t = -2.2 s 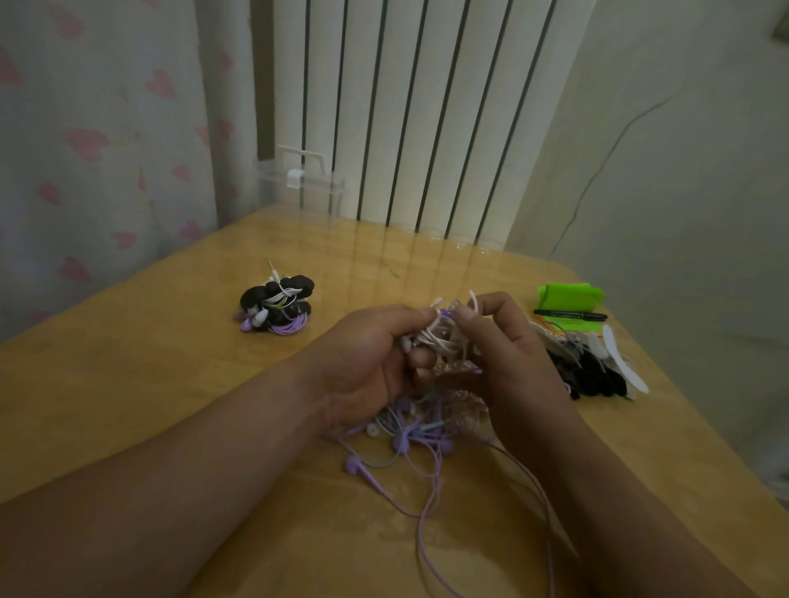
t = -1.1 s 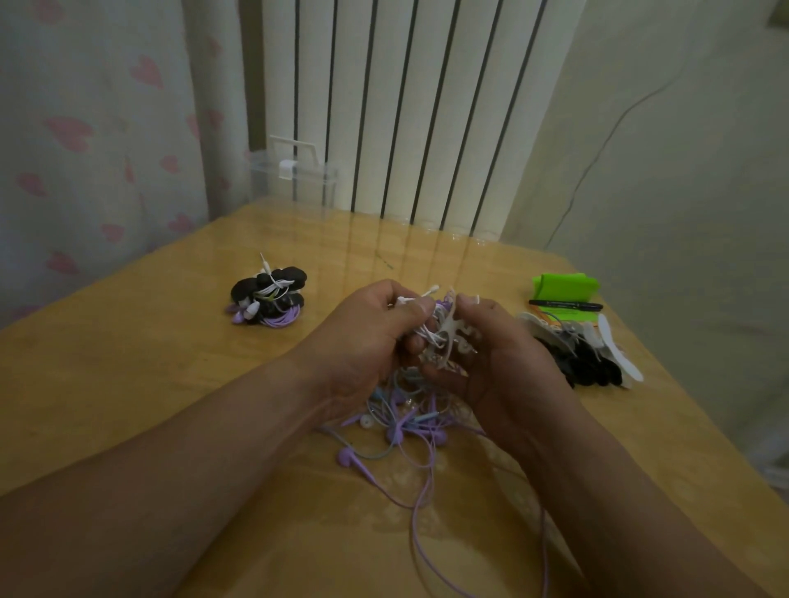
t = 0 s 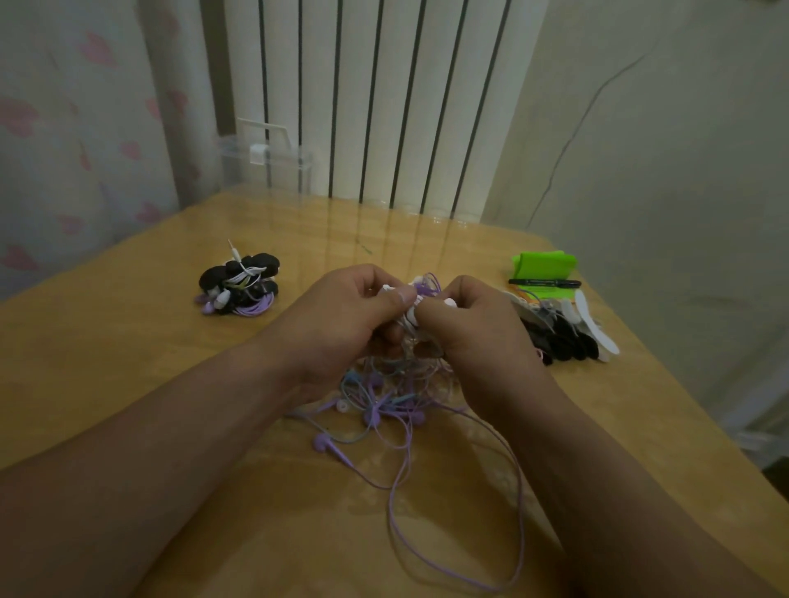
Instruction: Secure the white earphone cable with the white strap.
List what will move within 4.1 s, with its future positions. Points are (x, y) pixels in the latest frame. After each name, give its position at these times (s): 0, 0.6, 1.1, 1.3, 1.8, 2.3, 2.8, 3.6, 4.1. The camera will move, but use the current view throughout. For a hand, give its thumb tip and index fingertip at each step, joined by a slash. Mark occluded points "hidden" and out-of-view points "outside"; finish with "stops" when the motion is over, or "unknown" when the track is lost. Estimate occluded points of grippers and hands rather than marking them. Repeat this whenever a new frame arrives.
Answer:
white earphone cable: (408, 311) (390, 299) (402, 294) (403, 295) (382, 294) (408, 287) (419, 300) (384, 278) (383, 272)
white cable strap: (425, 301) (432, 300) (410, 274) (411, 272) (392, 292) (407, 277) (409, 303) (382, 272) (381, 272)
left hand: (409, 293)/(411, 305) (411, 303)/(393, 302) (392, 285)/(399, 287) (396, 285)/(401, 288) (394, 295)/(389, 293) (388, 282)/(416, 289) (404, 280)/(422, 299) (403, 274)/(396, 280) (405, 271)/(387, 271)
right hand: (406, 305)/(429, 313) (407, 309)/(416, 318) (423, 281)/(399, 279) (424, 285)/(402, 282) (398, 312)/(399, 299) (407, 306)/(423, 293) (444, 277)/(440, 269) (418, 292)/(417, 301) (405, 292)/(373, 293)

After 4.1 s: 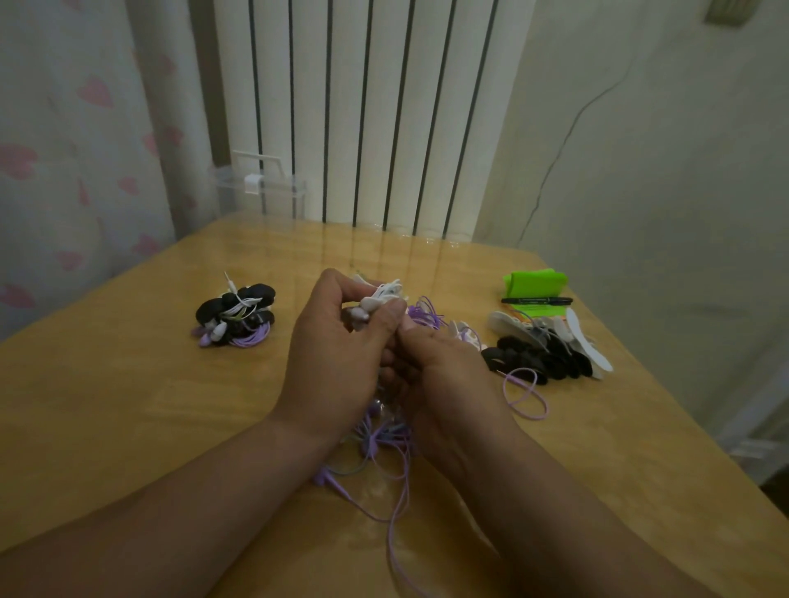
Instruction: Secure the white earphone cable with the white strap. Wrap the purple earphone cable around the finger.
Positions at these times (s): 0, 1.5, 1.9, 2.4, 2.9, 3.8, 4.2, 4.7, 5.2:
white earphone cable: (376, 302) (348, 301) (228, 306) (237, 338) (195, 375) stops
white cable strap: (374, 303) (389, 282) (240, 299) (250, 325) (245, 337) stops
purple earphone cable: (393, 518) (393, 518) (393, 518) (393, 518) (393, 518) (393, 522) (514, 462) (525, 325) (447, 271)
left hand: (397, 301)/(379, 301) (378, 296)/(389, 304) (251, 308)/(243, 295) (242, 344)/(237, 310) (344, 383)/(351, 372) (375, 445)/(384, 394) (350, 399)/(349, 385) (306, 352)/(302, 320) (384, 213)/(389, 267)
right hand: (399, 319)/(367, 321) (387, 304)/(391, 317) (421, 296)/(415, 305) (494, 286)/(472, 294) (435, 363)/(400, 340) (386, 460)/(405, 407) (480, 381)/(468, 390) (525, 296)/(512, 306) (479, 271)/(423, 266)

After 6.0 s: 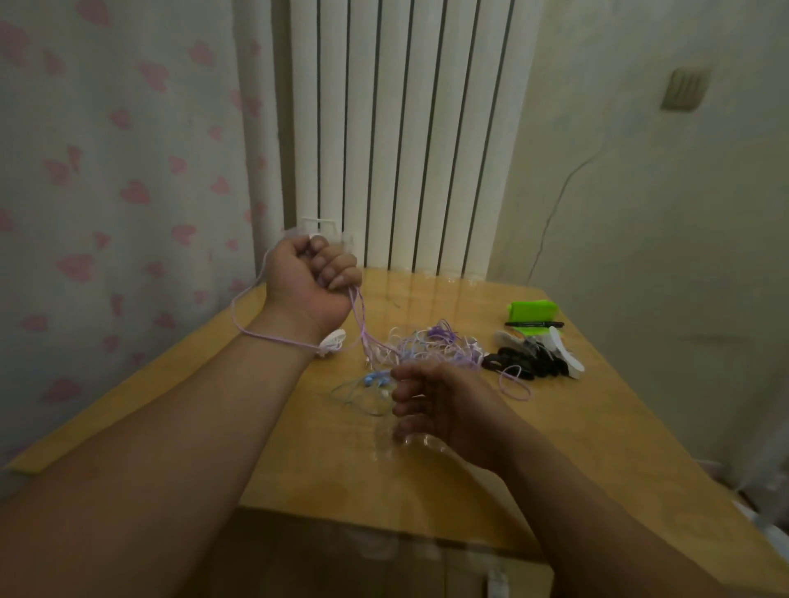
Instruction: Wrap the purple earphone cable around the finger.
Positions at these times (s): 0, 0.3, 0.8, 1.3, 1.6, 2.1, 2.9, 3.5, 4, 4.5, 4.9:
purple earphone cable: (359, 314) (352, 337) (384, 358) (373, 352) (368, 366) (389, 348) (389, 391) (378, 408) (351, 399) (347, 407) (374, 399)
left hand: (320, 241)/(317, 249) (325, 262)/(338, 259) (373, 286)/(410, 281) (349, 250)/(388, 236) (331, 254)/(368, 243) (364, 343)/(385, 342) (430, 324)/(445, 349) (412, 341)/(419, 362) (388, 327)/(387, 350) (401, 345)/(395, 369) (428, 348)/(435, 368)
right hand: (414, 372)/(388, 378) (422, 373)/(402, 365) (407, 312)/(394, 312) (404, 404)/(372, 368) (370, 394)/(377, 383) (458, 323)/(432, 315) (419, 299)/(411, 323) (446, 335)/(438, 356) (500, 367)/(510, 391) (462, 332)/(467, 367) (417, 324)/(408, 357)

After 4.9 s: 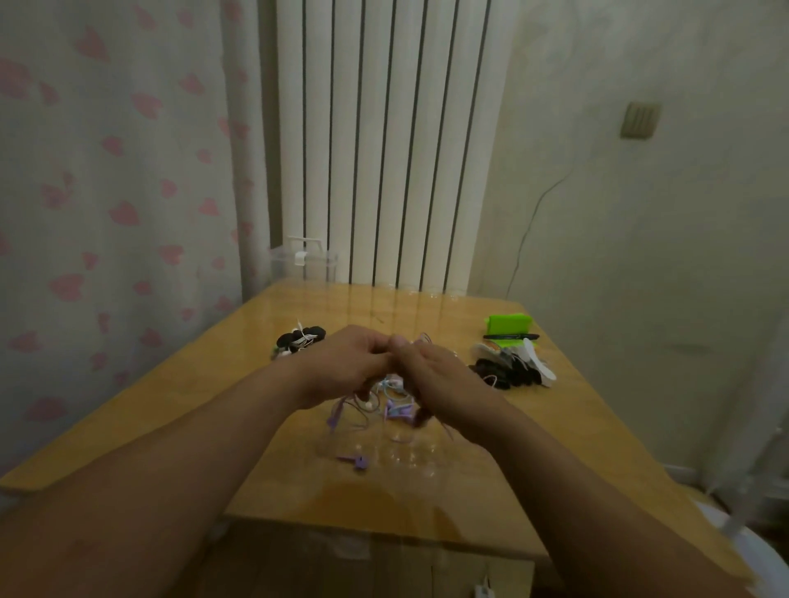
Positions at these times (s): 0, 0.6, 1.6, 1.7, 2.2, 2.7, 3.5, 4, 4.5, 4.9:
purple earphone cable: (357, 407) (351, 418) (399, 390) (408, 388) (456, 420) (448, 417) (386, 400) (397, 399) (394, 404) (384, 404)
left hand: (407, 358)/(414, 376) (383, 380)/(383, 398) (354, 371)/(353, 392) (361, 367)/(359, 390) (370, 374)/(365, 390) (378, 380)/(385, 392) (387, 376)/(387, 383) (391, 378)/(401, 395) (390, 381)/(394, 392) (380, 387)/(381, 391)
right hand: (396, 335)/(389, 366) (416, 347)/(409, 365) (465, 380)/(458, 397) (456, 379)/(456, 379) (408, 347)/(409, 372) (424, 321)/(422, 348) (411, 365)/(400, 337) (405, 377)/(403, 382) (400, 391)/(404, 395) (407, 387)/(410, 391)

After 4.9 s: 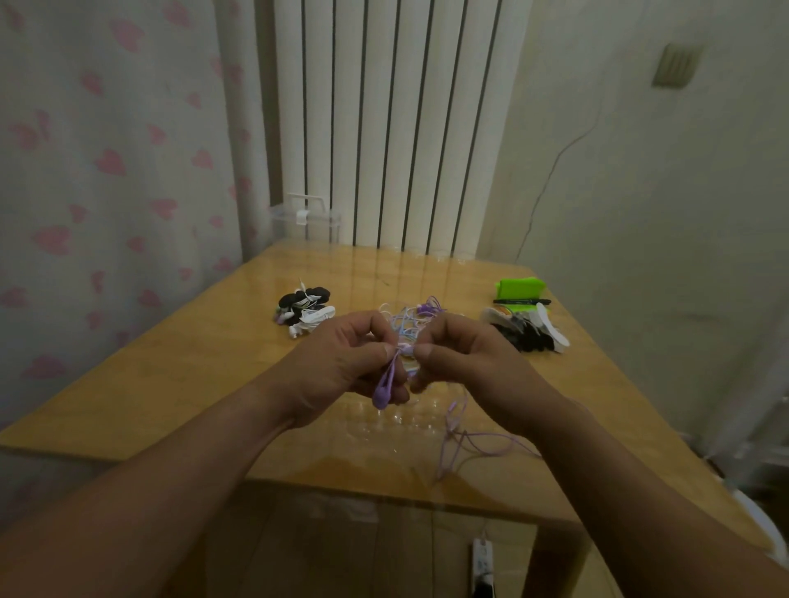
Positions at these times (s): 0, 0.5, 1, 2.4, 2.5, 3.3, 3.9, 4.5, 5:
purple earphone cable: (394, 367) (395, 364) (394, 371) (398, 375) (398, 373) (400, 385) (397, 385) (395, 379) (396, 389)
left hand: (390, 350)/(391, 354) (387, 357)/(388, 363) (388, 361)/(390, 365) (415, 388)/(404, 363) (415, 389)/(405, 365) (392, 379)/(402, 378) (393, 384)/(391, 387) (384, 384)/(381, 386) (387, 380)/(386, 386)
right hand: (419, 350)/(422, 354) (423, 345)/(422, 350) (408, 354)/(405, 363) (406, 351)/(408, 381) (406, 350)/(407, 381) (416, 374)/(409, 356) (403, 382)/(405, 378) (395, 391)/(402, 393) (403, 384)/(402, 384)

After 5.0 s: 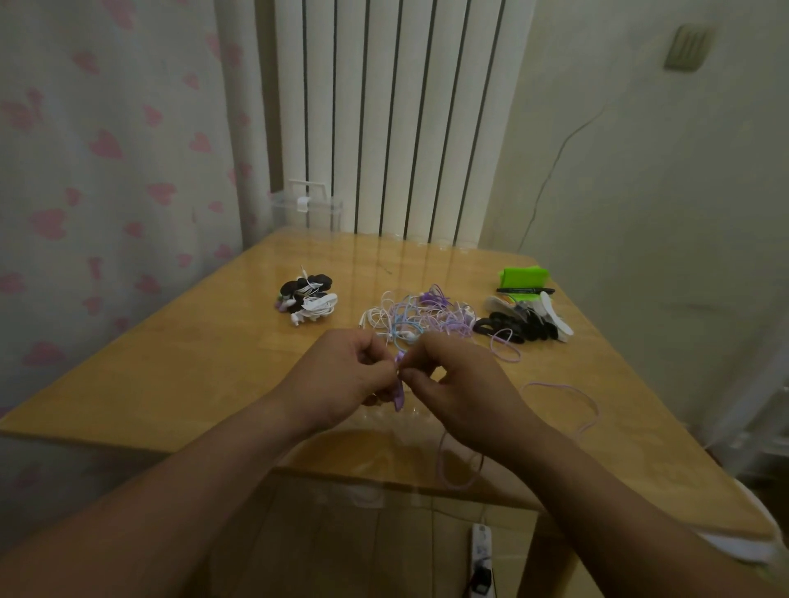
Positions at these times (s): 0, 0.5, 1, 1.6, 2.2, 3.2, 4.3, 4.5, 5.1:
purple earphone cable: (399, 376) (401, 361) (400, 365) (396, 365) (395, 368) (401, 361) (393, 362) (392, 346) (390, 345)
left hand: (390, 367)/(390, 374) (399, 376)/(396, 383) (392, 370)/(386, 374) (392, 375)/(385, 364) (388, 372)/(397, 359) (388, 353)/(386, 355) (373, 338)/(383, 336) (347, 341)/(369, 338) (389, 339)/(404, 361)
right hand: (407, 372)/(406, 371) (409, 366)/(409, 373) (410, 368)/(406, 379) (402, 379)/(404, 383) (405, 376)/(407, 387) (410, 368)/(419, 369) (421, 320)/(411, 350) (420, 336)/(425, 353) (424, 304)/(427, 317)

